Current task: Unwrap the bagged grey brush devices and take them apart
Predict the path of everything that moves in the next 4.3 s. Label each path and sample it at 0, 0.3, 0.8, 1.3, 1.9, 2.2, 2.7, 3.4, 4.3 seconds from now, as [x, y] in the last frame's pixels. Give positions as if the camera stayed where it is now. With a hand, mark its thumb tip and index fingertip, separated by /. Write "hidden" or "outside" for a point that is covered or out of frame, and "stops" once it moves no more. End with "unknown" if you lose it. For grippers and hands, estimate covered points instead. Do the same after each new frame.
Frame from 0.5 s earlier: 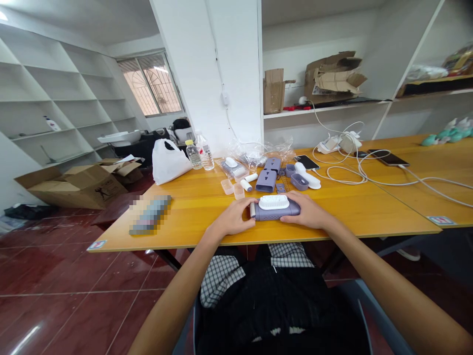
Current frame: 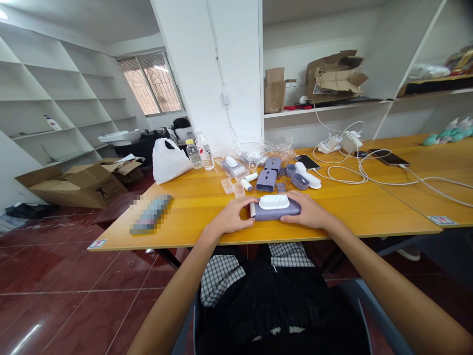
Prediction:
left hand: [252, 220]/[260, 203] [252, 218]/[260, 203] [253, 218]/[260, 203] [255, 222]/[260, 207] [257, 225]/[261, 205] [257, 222]/[261, 202] [257, 221]/[261, 202] [256, 224]/[255, 203] [255, 228]/[249, 209]

